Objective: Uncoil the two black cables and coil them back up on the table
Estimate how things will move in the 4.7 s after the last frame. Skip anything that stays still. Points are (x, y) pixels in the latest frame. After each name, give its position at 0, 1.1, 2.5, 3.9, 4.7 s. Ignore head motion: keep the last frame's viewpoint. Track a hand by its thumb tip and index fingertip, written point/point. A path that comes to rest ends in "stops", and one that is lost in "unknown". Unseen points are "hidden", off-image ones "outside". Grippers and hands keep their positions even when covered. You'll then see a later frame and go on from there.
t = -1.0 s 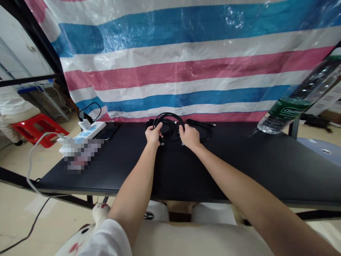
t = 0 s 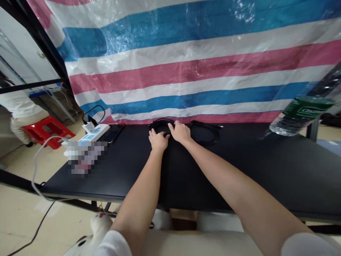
thin black cable: (204, 133) (204, 133) (212, 135) (181, 147) (191, 126)
left hand: (168, 136)/(165, 133) (166, 136)/(172, 131) (185, 137)/(183, 127) (144, 122)/(153, 134) (126, 130)/(132, 135)
right hand: (168, 124)/(173, 125) (206, 134)/(212, 131) (222, 125)/(217, 122) (199, 138)/(198, 132) (238, 124)/(241, 128)

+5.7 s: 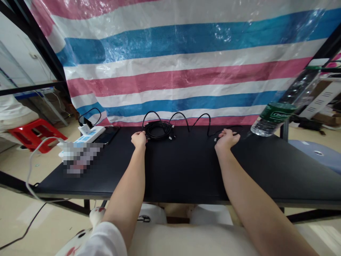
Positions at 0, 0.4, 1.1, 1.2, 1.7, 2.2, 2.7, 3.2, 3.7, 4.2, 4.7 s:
thin black cable: (182, 122) (183, 123) (184, 123) (184, 123) (190, 126) (189, 128) (185, 133) (175, 129) (161, 126) (158, 127) (159, 128)
left hand: (144, 132)/(142, 132) (151, 130)/(150, 125) (155, 136)/(158, 130) (158, 137)/(160, 131) (168, 140)/(168, 134) (174, 135)/(171, 135) (185, 137)/(178, 135) (163, 122)/(163, 133) (157, 129)/(147, 122) (162, 135)/(155, 128) (148, 133)/(145, 130)
right hand: (223, 127)/(229, 132) (198, 131)/(212, 130) (193, 131)/(205, 130) (197, 131)/(205, 131) (202, 125)/(206, 131) (200, 121)/(202, 133) (197, 123)/(200, 138) (181, 134)/(183, 137) (170, 127)/(171, 130) (165, 126)/(167, 128) (157, 140)/(163, 137)

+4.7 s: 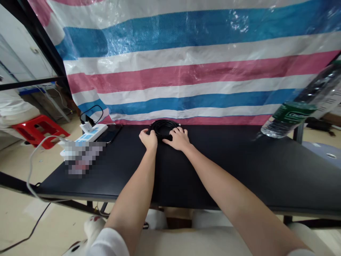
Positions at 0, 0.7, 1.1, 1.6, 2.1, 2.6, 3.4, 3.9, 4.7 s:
thick black cable: (163, 129) (215, 134) (219, 137) stops
thin black cable: (163, 127) (203, 130) (200, 130) (208, 125) (206, 128) (198, 127) (188, 124) (186, 127) (178, 128)
thick black cable: (163, 131) (202, 134) hidden hidden hidden hidden hidden hidden hidden
left hand: (152, 132)/(149, 129) (158, 134)/(157, 132) (158, 134)/(158, 133) (165, 137)/(166, 136) (179, 137)/(175, 132) (175, 131)/(174, 137) (139, 132)/(138, 132) (143, 129)/(142, 131) (152, 130)/(155, 133)
right hand: (162, 140)/(167, 136) (211, 130)/(213, 129) (212, 133)/(214, 131) (223, 130)/(219, 131) (224, 127)/(219, 125) (233, 127)/(223, 125) (248, 129)/(234, 129) (241, 129)/(228, 128) (203, 130)/(209, 131)

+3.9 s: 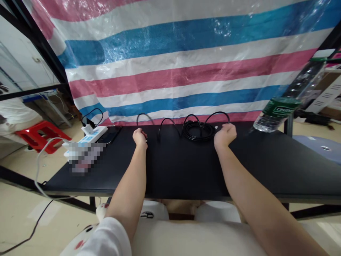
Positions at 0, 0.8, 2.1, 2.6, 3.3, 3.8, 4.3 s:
thin black cable: (180, 125) (172, 127) (169, 128) (172, 127) (181, 132) (175, 135) (169, 138)
left hand: (140, 129)/(139, 131) (148, 129)/(151, 132) (152, 125)/(156, 128) (153, 122)/(155, 131) (171, 129)/(168, 133) (163, 136)/(165, 139) (160, 139)/(159, 135)
right hand: (231, 124)/(220, 124) (197, 127)/(202, 128) (181, 136)/(187, 131) (182, 128)/(188, 131) (187, 123)/(195, 133) (180, 135)/(181, 135) (165, 148)/(170, 136)

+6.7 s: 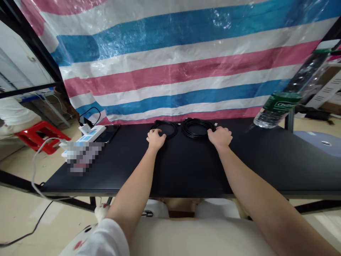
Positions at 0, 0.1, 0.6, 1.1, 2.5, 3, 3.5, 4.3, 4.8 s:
thick black cable: (198, 128) (198, 128) (198, 124) (194, 124) (182, 127) (178, 123) (177, 123) (177, 117) (174, 124)
left hand: (164, 135)/(163, 133) (164, 135)/(163, 133) (163, 135)/(162, 132) (181, 137)/(181, 131) (127, 132)/(130, 133) (141, 127)/(144, 128) (142, 129)/(145, 127) (146, 127)/(148, 127) (151, 128)/(152, 129)
right hand: (207, 128)/(212, 128) (209, 129)/(212, 129) (214, 126)/(211, 125) (203, 124)/(201, 123) unknown

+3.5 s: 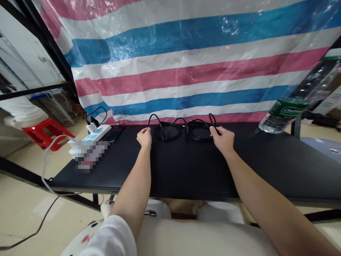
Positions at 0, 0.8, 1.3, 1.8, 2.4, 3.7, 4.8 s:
thick black cable: (182, 125) (183, 119) (180, 125) (195, 122) (195, 125) (167, 126) (164, 130)
left hand: (148, 129)/(149, 128) (151, 128)/(153, 128) (156, 129)/(157, 130) (166, 128)/(166, 133) (181, 132)/(177, 129) (162, 131)/(158, 124) (170, 139)/(172, 136)
right hand: (208, 127)/(211, 134) (207, 107)/(208, 118) (184, 133)/(194, 133) (210, 116)/(209, 125) (206, 114)/(207, 126) (174, 129)/(175, 130) (212, 130)/(209, 130)

